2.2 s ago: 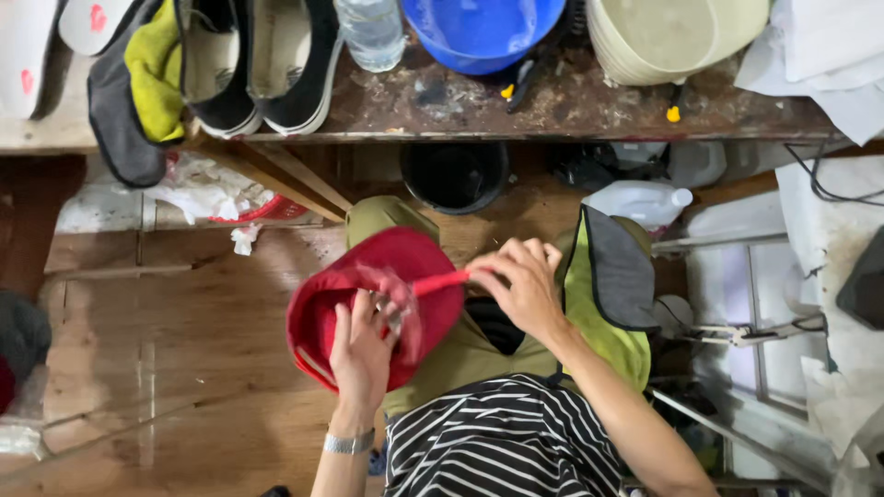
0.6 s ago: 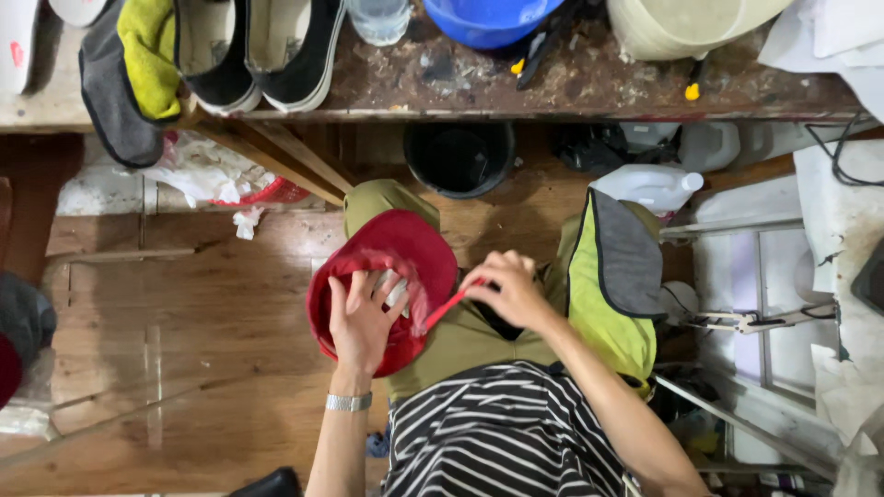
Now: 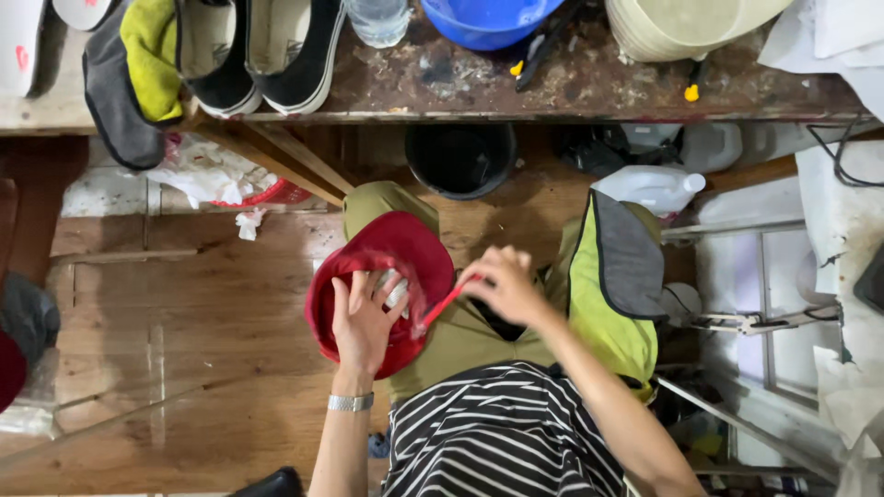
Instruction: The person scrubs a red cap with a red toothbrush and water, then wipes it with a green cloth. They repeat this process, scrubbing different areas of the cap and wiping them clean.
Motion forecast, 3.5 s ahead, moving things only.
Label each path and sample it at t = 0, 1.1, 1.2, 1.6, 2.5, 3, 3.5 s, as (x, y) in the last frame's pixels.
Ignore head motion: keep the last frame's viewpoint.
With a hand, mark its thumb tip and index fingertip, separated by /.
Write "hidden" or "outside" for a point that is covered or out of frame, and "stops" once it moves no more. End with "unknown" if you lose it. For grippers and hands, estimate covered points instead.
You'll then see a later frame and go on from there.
red cap: (381, 290) (379, 286) (380, 289) (379, 287) (379, 283) (380, 283) (387, 270)
red toothbrush: (443, 305) (433, 313) (438, 293) (448, 289) (428, 303) (643, 78) (728, 4)
left hand: (335, 280)/(368, 253) (331, 276)/(368, 251) (333, 276)/(370, 253) (331, 274)/(369, 254) (324, 269)/(362, 268) (330, 285)/(365, 272) (312, 304)/(358, 268)
right hand: (460, 288)/(464, 284) (442, 285)/(445, 276) (447, 271)/(449, 262) (454, 271)/(458, 265) (439, 276)/(442, 266) (658, 103)/(662, 96) (750, 15)/outside

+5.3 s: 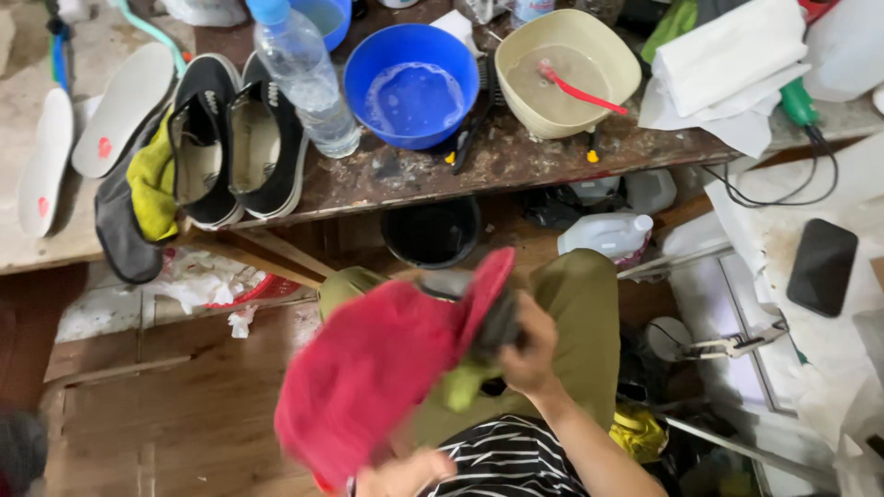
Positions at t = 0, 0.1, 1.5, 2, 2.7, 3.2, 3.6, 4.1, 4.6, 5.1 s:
red cap: (380, 370) (384, 345) (405, 294) (408, 336) (407, 337) (412, 330) (446, 327) (447, 329) (379, 318) (320, 319)
green and gray cloth: (481, 338) (505, 333) (469, 293) (506, 323) (469, 304) (470, 359) (525, 285) (524, 308) (417, 356) (515, 337)
left hand: (453, 458)/(419, 471) (436, 417)/(407, 388) (412, 338)/(411, 299) (357, 395)/(366, 307) (411, 361)/(402, 304) (373, 360)/(398, 298) (430, 358)/(444, 328) (445, 335)/(441, 357) (427, 352)/(397, 340) (331, 353)/(331, 336)
right hand: (503, 337)/(502, 339) (521, 335)/(514, 339) (484, 317)/(460, 305) (522, 326)/(510, 328) (473, 322)/(472, 325) (479, 370)/(475, 383) (514, 295)/(503, 296) (539, 317)/(544, 246) (443, 400)/(426, 369) (533, 345)/(539, 341)

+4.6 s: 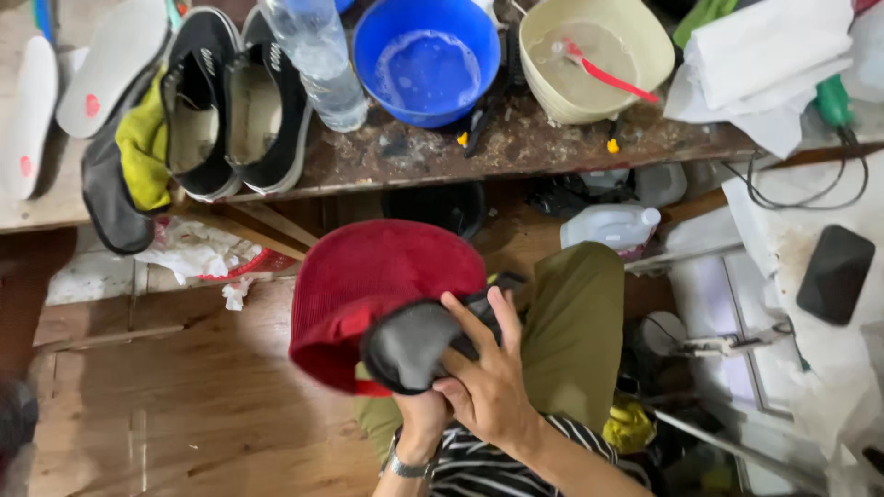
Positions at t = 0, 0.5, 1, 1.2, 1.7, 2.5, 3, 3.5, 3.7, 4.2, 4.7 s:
red cap: (380, 297) (319, 298) (330, 302) (377, 289) (422, 248) (361, 327) (390, 350) (396, 362) (390, 363) (333, 347) (335, 330)
green and gray cloth: (421, 342) (525, 325) (514, 325) (439, 315) (410, 292) (513, 319) (467, 310) (467, 317) (463, 320) (416, 337) (449, 328)
left hand: (429, 334)/(398, 320) (330, 333)/(331, 316) (349, 312)/(368, 340) (424, 329)/(444, 297) (433, 310)/(432, 302) (410, 344)/(387, 359) (425, 354)/(414, 314) (374, 296)/(373, 297) (361, 296)/(362, 304) (284, 282)/(307, 303) (330, 316)/(335, 330)
right hand: (447, 390)/(428, 354) (541, 334)/(547, 331) (519, 325)/(510, 328) (457, 325)/(454, 326) (430, 305)/(430, 312) (515, 297)/(514, 298) (459, 317)/(464, 285) (447, 323)/(454, 292) (453, 337)/(458, 321) (430, 353)/(415, 345) (449, 340)/(436, 328)

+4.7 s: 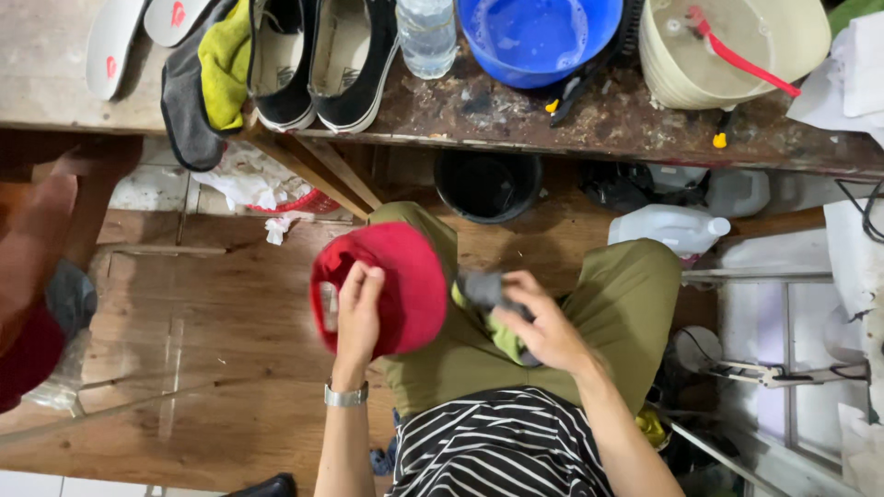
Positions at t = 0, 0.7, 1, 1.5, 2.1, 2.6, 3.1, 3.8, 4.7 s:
red cap: (381, 287) (417, 282) (440, 271) (471, 266) (512, 276) (508, 297) (461, 283) (414, 278) (409, 223)
red toothbrush: (740, 61) (740, 61) (740, 61) (740, 61) (740, 61) (719, 31) (754, 17) (549, 1) (491, 234)
green and gray cloth: (495, 306) (493, 347) (502, 337) (621, 321) (670, 343) stops
left hand: (379, 273)/(381, 287) (412, 263)/(430, 264) (383, 266)/(429, 245) (412, 255)/(454, 226) (516, 309)/(492, 259) (513, 331)/(492, 275) (465, 312)/(447, 263) (412, 299)/(402, 261) (376, 307)/(421, 226)
right hand: (494, 319)/(483, 304) (471, 274)/(485, 242) (492, 270)/(513, 234) (681, 343)/(682, 339) (738, 335)/(777, 333) (728, 46)/(747, 50) (801, 15)/(792, 13) outside (531, 237)/(527, 236)

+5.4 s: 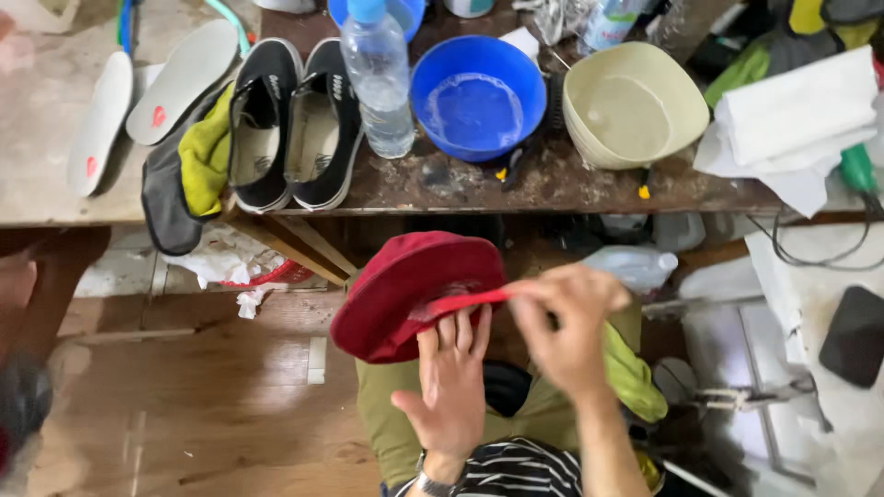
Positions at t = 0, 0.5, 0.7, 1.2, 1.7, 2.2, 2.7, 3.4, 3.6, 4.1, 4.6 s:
red cap: (417, 293) (437, 295) (431, 305) (452, 305) (454, 302) (434, 313) (433, 303) (380, 317) (407, 342) (427, 357) (426, 348)
red toothbrush: (472, 300) (500, 295) (477, 313) (502, 306) (510, 299) (480, 325) (486, 328) (506, 306) (450, 323) (474, 357) (474, 354)
left hand: (390, 397)/(435, 300) (403, 403)/(451, 303) (410, 410)/(446, 304) (418, 417)/(467, 311) (425, 424)/(470, 311) (417, 432)/(456, 310) (412, 436)/(445, 308) (395, 352)/(410, 338) (415, 356)/(413, 338) (442, 360)/(451, 375) (431, 344)/(451, 336)
right hand: (515, 294)/(505, 294) (537, 293)/(536, 289) (517, 307)/(514, 302) (549, 295)/(548, 293) (553, 293)/(556, 285) (522, 315)/(518, 311) (530, 315)/(526, 313) (529, 300)/(521, 296) (482, 313)/(478, 307) (487, 337)/(495, 336) (483, 344)/(490, 334)

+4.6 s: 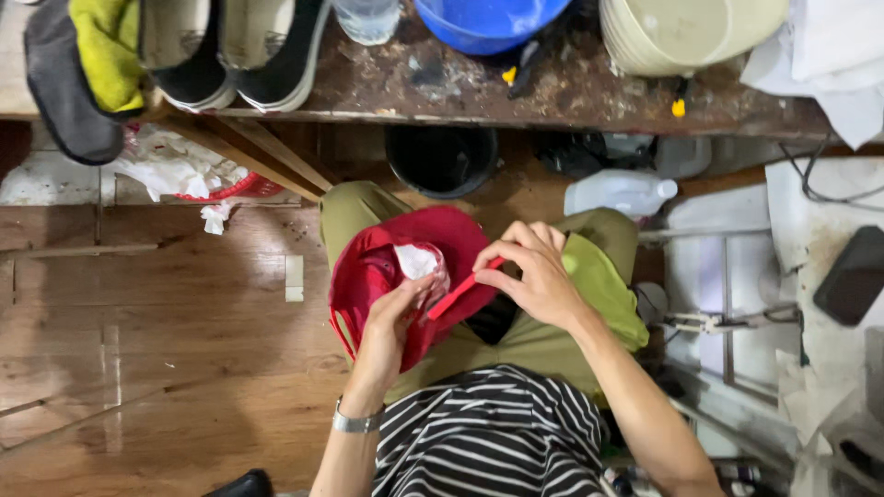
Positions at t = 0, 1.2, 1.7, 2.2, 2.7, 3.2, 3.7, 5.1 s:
red cap: (409, 283) (427, 272) (428, 267) (424, 266) (427, 267) (424, 274) (432, 292) (437, 278)
red toothbrush: (461, 289) (476, 282) (483, 260) (462, 284) (456, 296) (486, 262) (467, 304) (470, 304)
left hand: (414, 281)/(437, 270) (438, 353)/(430, 262) (435, 342)/(419, 253) (432, 336)/(410, 251) (441, 332)/(408, 247) (420, 337)/(407, 257) (426, 297)/(448, 282) (388, 275)/(458, 264)
right hand: (472, 280)/(480, 268) (489, 263)/(496, 254) (495, 252)/(503, 242) (482, 268)/(489, 261) (471, 279)/(475, 276) (504, 251)/(505, 246) (478, 283)/(487, 276) (480, 282)/(492, 271)

